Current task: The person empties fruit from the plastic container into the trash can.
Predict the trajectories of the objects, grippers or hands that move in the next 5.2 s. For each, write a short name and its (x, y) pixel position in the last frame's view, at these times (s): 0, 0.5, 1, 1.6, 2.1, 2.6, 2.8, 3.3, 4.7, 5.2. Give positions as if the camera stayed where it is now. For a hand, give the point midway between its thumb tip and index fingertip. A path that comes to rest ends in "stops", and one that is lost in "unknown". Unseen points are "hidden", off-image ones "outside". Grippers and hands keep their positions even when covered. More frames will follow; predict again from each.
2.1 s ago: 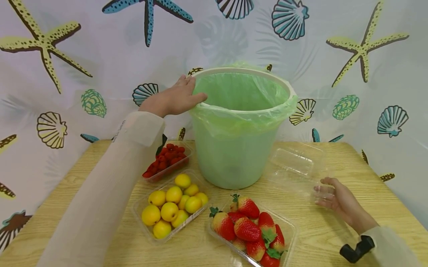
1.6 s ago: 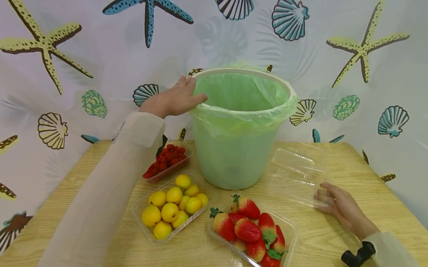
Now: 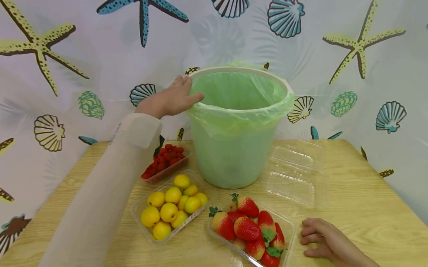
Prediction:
clear plastic strawberry container: (251, 236) (251, 235) (250, 233) (252, 224) (251, 224) (254, 222) (253, 221) (253, 221) (291, 198) (306, 186)
pile of large strawberries: (249, 228) (249, 227) (248, 227) (250, 217) (249, 217) (251, 216) (250, 215) (251, 215) (289, 190) (304, 178)
right hand: (283, 213) (270, 224) (270, 221) (269, 211) (266, 215) (270, 205) (268, 204) (264, 206) (303, 189) (316, 181)

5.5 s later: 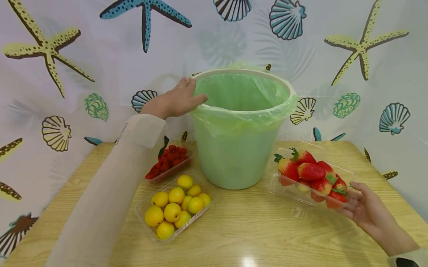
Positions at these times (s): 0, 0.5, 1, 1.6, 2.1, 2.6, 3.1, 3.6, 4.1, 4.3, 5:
clear plastic strawberry container: (315, 182) (324, 164) (328, 153) (332, 129) (332, 112) (333, 99) (333, 90) (328, 75) (300, 73) (289, 74) (242, 87)
pile of large strawberries: (312, 174) (322, 158) (324, 147) (328, 125) (329, 108) (329, 95) (330, 85) (325, 71) (297, 69) (285, 70) (242, 84)
right hand: (325, 179) (330, 165) (333, 152) (335, 134) (337, 117) (339, 104) (337, 95) (333, 84) (308, 78) (298, 77) (256, 77)

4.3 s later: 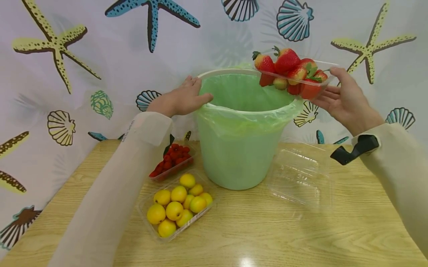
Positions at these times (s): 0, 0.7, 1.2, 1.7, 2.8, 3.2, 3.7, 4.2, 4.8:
clear plastic strawberry container: (294, 76) (247, 88) (247, 98) (250, 95) (247, 96) (247, 92) (249, 87) (251, 86) (299, 84)
pile of large strawberries: (290, 72) (247, 84) (247, 98) (248, 102) hidden hidden hidden hidden hidden
right hand: (303, 79) (262, 78) (249, 90) (247, 90) (245, 89) (252, 84) (258, 78) (261, 79) (308, 78)

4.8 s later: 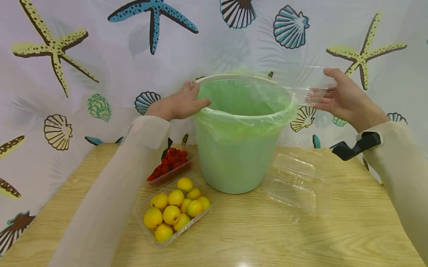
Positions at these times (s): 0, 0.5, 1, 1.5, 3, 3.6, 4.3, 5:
clear plastic strawberry container: (292, 86) (314, 94) (338, 110) (343, 130) (302, 210) (283, 225) (268, 227) (265, 227)
right hand: (300, 80) (329, 87) (341, 102) (342, 123) (300, 195) (285, 208) (276, 212) (282, 205)

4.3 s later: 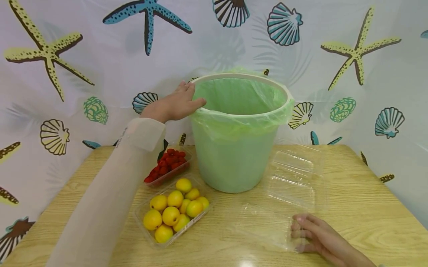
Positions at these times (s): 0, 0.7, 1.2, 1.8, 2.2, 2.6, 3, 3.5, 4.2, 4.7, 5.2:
right hand: (275, 209) (281, 202) (284, 193) (275, 161) (273, 137) (275, 103) (266, 82) (247, 85) (246, 90) (246, 90) unknown

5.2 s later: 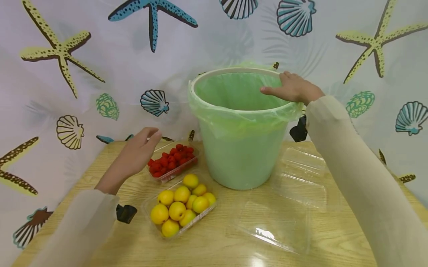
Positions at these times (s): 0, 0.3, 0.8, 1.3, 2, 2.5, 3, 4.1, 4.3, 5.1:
clear container of yellow fruit: (181, 205) (181, 205) (181, 205) (181, 205) (181, 205) (182, 204) (184, 202) (185, 201) (186, 200) (180, 193)
left hand: (156, 131) (145, 148) (136, 173) (132, 194) (149, 212) (149, 208) (150, 201) (151, 199) (153, 200) (145, 195)

